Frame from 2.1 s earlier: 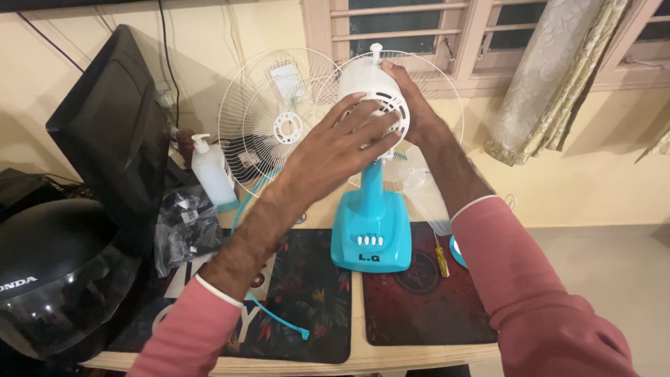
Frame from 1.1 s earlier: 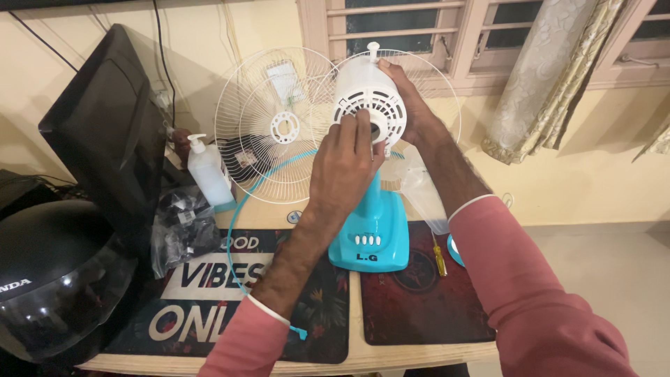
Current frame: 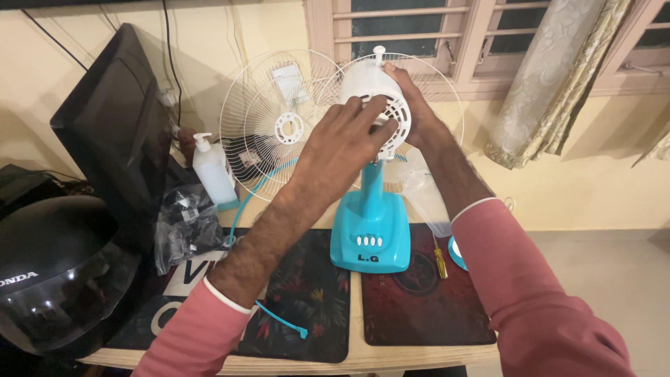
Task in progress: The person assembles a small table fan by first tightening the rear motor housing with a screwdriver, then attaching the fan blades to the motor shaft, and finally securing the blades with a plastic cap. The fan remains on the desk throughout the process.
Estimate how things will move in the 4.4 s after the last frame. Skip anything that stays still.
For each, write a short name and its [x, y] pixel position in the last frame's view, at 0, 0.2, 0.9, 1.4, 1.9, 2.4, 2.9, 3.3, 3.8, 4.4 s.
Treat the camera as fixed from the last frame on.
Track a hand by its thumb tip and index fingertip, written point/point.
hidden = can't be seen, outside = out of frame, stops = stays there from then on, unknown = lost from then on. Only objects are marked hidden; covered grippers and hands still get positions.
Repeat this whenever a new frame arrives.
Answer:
left hand: [364, 145]/[390, 121] [391, 163]/[378, 112] [387, 147]/[371, 119] [368, 148]/[376, 113] [372, 150]/[387, 122] [374, 146]/[388, 126] [362, 153]/[383, 119] [372, 149]/[374, 117] [387, 145]/[359, 115] [383, 145]/[363, 114]

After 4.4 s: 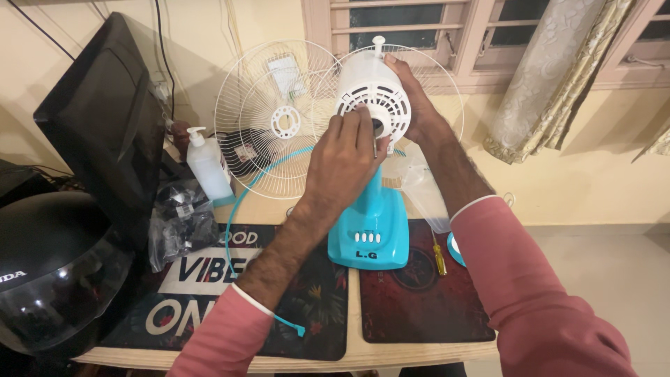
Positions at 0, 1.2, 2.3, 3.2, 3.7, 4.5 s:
left hand: [382, 140]/[361, 107] [370, 140]/[377, 124] [391, 142]/[357, 112] [376, 148]/[369, 107] [363, 142]/[372, 128] [372, 139]/[395, 121]

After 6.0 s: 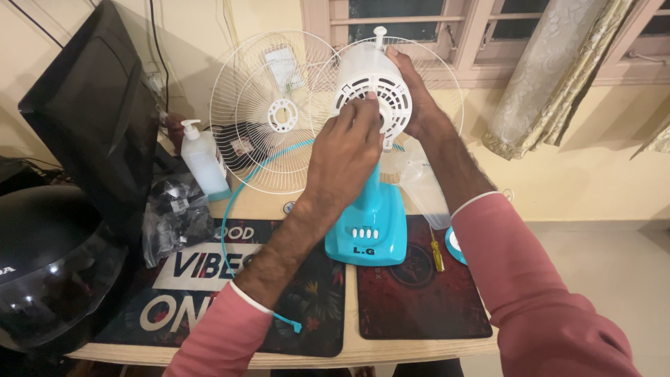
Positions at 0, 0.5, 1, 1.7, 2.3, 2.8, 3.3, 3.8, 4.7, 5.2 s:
left hand: [375, 132]/[371, 95] [364, 135]/[375, 112] [372, 134]/[381, 115] [368, 143]/[393, 104] [389, 123]/[353, 106] [395, 117]/[360, 118] [387, 132]/[361, 98] [367, 136]/[377, 92] [364, 133]/[387, 99] [363, 142]/[394, 114]

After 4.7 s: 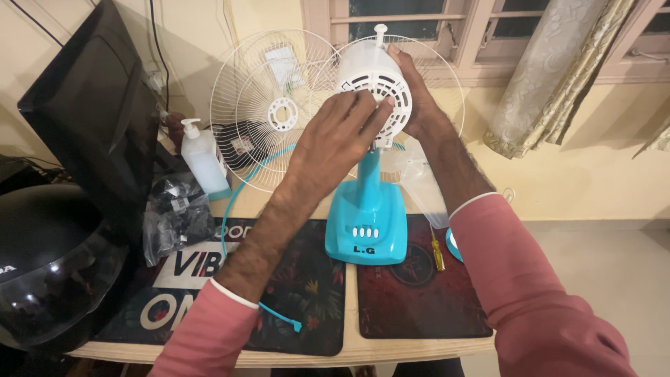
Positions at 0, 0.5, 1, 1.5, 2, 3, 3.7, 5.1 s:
left hand: [363, 130]/[386, 95] [361, 139]/[392, 111] [388, 147]/[357, 94] [396, 116]/[355, 109] [391, 123]/[360, 103] [368, 135]/[379, 95] [364, 133]/[390, 105] [395, 132]/[350, 103]

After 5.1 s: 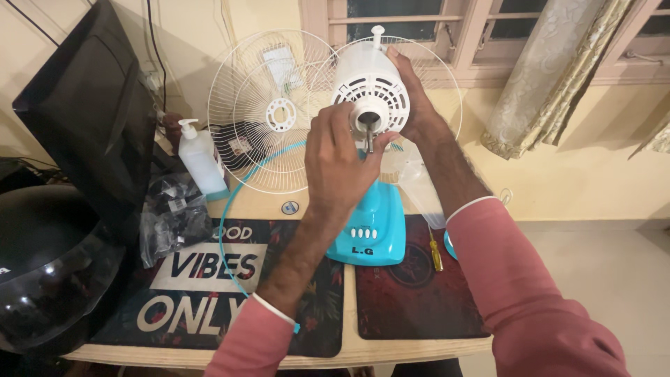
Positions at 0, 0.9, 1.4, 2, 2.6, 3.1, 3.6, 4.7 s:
left hand: [395, 134]/[350, 104] [383, 129]/[361, 104] [376, 134]/[368, 94] [388, 126]/[366, 93] [387, 122]/[356, 111] [385, 124]/[354, 106] [384, 125]/[351, 106] [342, 123]/[384, 97]
right hand: [394, 47]/[362, 62] [398, 45]/[362, 60] [396, 45]/[357, 64] [396, 45]/[358, 60] [393, 41]/[362, 52] [373, 43]/[352, 58] stops

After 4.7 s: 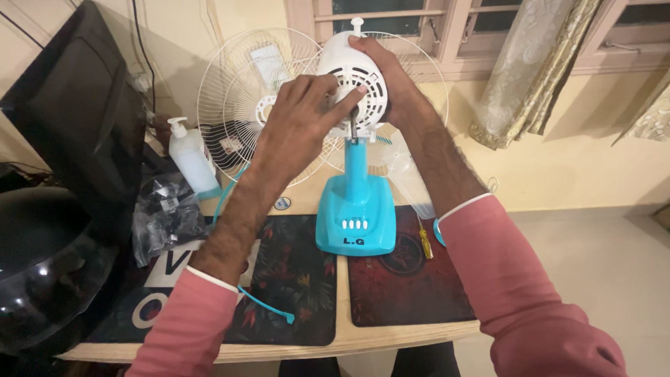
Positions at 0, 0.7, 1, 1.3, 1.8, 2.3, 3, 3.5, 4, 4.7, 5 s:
left hand: [325, 116]/[363, 89] [371, 113]/[334, 88] [366, 121]/[344, 86] [363, 123]/[345, 87] [374, 110]/[337, 88] [368, 122]/[355, 86] [363, 132]/[352, 88] [377, 116]/[335, 95] [369, 117]/[345, 95] [360, 122]/[354, 92] [346, 123]/[357, 95]

